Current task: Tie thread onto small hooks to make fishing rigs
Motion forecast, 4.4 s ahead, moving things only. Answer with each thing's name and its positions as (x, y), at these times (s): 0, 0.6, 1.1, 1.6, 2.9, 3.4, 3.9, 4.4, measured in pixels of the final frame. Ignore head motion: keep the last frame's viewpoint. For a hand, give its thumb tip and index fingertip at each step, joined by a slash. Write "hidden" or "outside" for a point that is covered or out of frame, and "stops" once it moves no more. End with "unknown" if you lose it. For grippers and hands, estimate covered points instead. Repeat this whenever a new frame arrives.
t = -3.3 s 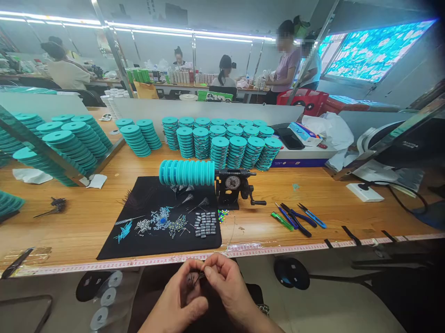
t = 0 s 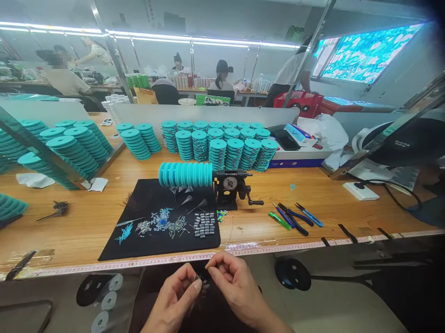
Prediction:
bundle of thin dark wire pieces: (202, 285) (201, 289) (204, 287) (196, 281) hidden (192, 269) (200, 276) (200, 287)
thin fishing thread: (207, 266) (202, 276) (203, 270) (203, 265) (232, 262) (209, 264) (220, 251) (202, 270)
left hand: (201, 279)/(194, 291) (197, 280)/(192, 295) (205, 286)/(203, 291) (197, 269)/(196, 280) unknown
right hand: (209, 268)/(208, 275) (205, 275)/(201, 282) (204, 273)/(205, 282) (206, 262)/(207, 271) (237, 271)/(234, 272) (213, 271)/(207, 269) (220, 254)/(218, 259) (206, 272)/(203, 276)

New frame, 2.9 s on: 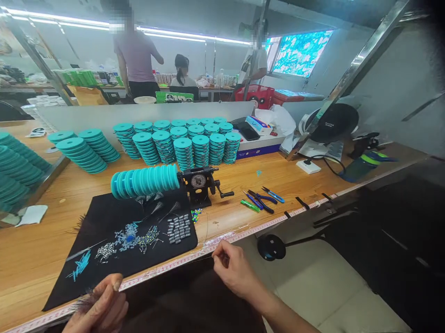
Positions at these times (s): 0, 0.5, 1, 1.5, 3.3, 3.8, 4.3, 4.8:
bundle of thin dark wire pieces: hidden (164, 279) (173, 282) (174, 294) hidden hidden (153, 307) (167, 293)
thin fishing thread: (209, 256) (182, 267) (193, 251) (176, 275) (208, 237) (214, 250) (182, 277) (180, 280)
right hand: (214, 264)/(211, 266) (187, 273)/(181, 272) (194, 253)/(193, 259) (181, 276)/(179, 281) (184, 291)/(184, 288) (218, 249)/(213, 266) (192, 292)/(181, 278) (183, 280)/(186, 284)

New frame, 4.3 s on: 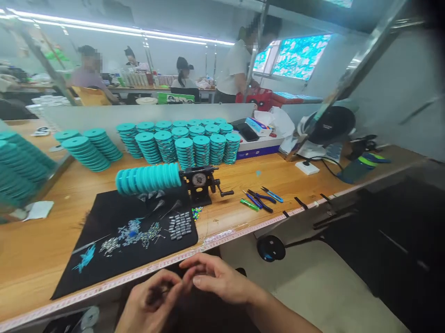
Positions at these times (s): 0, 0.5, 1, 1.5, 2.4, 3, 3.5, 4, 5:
bundle of thin dark wire pieces: (157, 296) (171, 284) (177, 286) (179, 287) (175, 281) (155, 289) (98, 284) (155, 290) (163, 199)
thin fishing thread: (184, 269) (182, 273) (188, 263) (179, 273) (183, 266) (180, 273) (206, 249) (182, 278) (205, 248)
left hand: (187, 283)/(183, 296) (166, 278)/(172, 279) (174, 279)/(172, 293) (181, 280)/(170, 295) (186, 280)/(184, 279) (179, 275)/(179, 285) (125, 266)/(112, 287) (181, 282)/(178, 294) (172, 205)/(172, 202)
right hand: (194, 283)/(183, 271) (185, 272)/(187, 277) (189, 262)/(193, 268) (183, 273)/(180, 278) (184, 263)/(188, 271) (185, 279)/(181, 283) (209, 246)/(204, 264) (190, 285)/(184, 285) (201, 276)/(205, 277)

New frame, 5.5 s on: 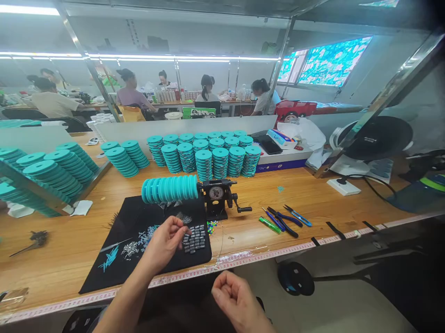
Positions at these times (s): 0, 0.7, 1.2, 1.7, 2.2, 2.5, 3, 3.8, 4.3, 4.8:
bundle of gray beads on wires: (185, 231) (186, 276) (172, 289) (174, 296) (175, 296) (176, 296) (181, 293) (178, 303) (183, 299) (170, 309)
thin fishing thread: (216, 269) (205, 270) (199, 283) (197, 287) (198, 286) (198, 287) (195, 293) (202, 288) (198, 296) (199, 290)
left hand: (186, 223)/(183, 226) (193, 279)/(194, 281) (190, 290)/(189, 300) (192, 293)/(191, 305) (194, 293)/(192, 304) (194, 294)/(193, 304) (197, 292)/(196, 306) (195, 294)/(195, 309) (201, 296)/(197, 308) (200, 299)/(197, 313)
right hand: (209, 297)/(215, 300) (206, 269)/(206, 278) (200, 281)/(199, 291) (198, 284)/(200, 294) (199, 283)/(201, 294) (199, 283)/(201, 295) (196, 293)/(196, 300) (203, 285)/(204, 295) (199, 294)/(199, 301) (201, 288)/(200, 292)

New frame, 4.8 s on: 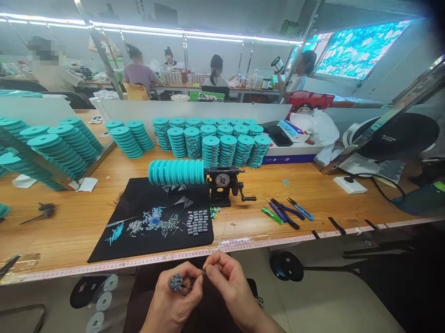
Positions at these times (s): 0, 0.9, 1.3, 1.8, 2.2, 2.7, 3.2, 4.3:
bundle of gray beads on wires: (177, 282) (144, 259) (168, 243) (194, 254) (176, 280) (172, 263) stops
thin fishing thread: (204, 268) (220, 262) (220, 260) (220, 257) (206, 262) (207, 262) (206, 274) (207, 276)
left hand: (205, 276)/(202, 288) (177, 256)/(173, 263) (194, 256)/(191, 245) (202, 251)/(202, 249) (202, 271)/(203, 271) (197, 264)/(197, 267) (197, 268)/(198, 266) (197, 270)/(199, 269)
right hand: (207, 266)/(206, 270) (227, 268)/(214, 281) (221, 260)/(225, 270) (220, 255)/(221, 263) (208, 259)/(208, 267) (208, 261)/(209, 271) (208, 277)/(214, 283) (209, 279)/(214, 285)

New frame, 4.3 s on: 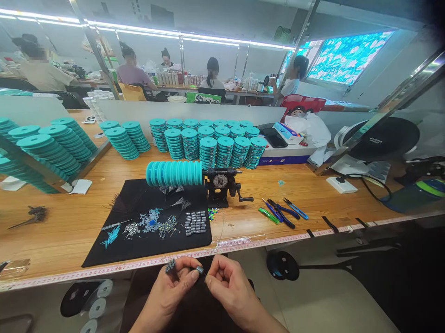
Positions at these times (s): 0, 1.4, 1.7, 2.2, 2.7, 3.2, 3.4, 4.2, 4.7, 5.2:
bundle of gray beads on wires: (171, 266) (171, 281) (181, 286) (173, 264) (175, 274) (176, 267) (177, 267) (179, 257) (183, 233) (191, 213)
thin fishing thread: (206, 277) (201, 270) (201, 267) (201, 266) (200, 265) (202, 265) (202, 267) (219, 243) (221, 241) (221, 244)
left hand: (196, 271)/(197, 270) (196, 274)/(203, 271) (194, 271)/(199, 273) (199, 266)/(198, 270) (198, 266)/(198, 273) (200, 265)/(198, 269) (200, 264)/(197, 274) (188, 260)/(190, 239) (196, 230)/(194, 234) (198, 212)/(198, 212)
right hand: (208, 280)/(213, 285) (202, 270)/(201, 281) (202, 268)/(200, 281) (204, 275)/(198, 266) (205, 270)/(198, 270) (208, 273)/(201, 272) (204, 275)/(200, 275) (218, 249)/(223, 256) (222, 248)/(228, 258) (222, 250)/(223, 254)

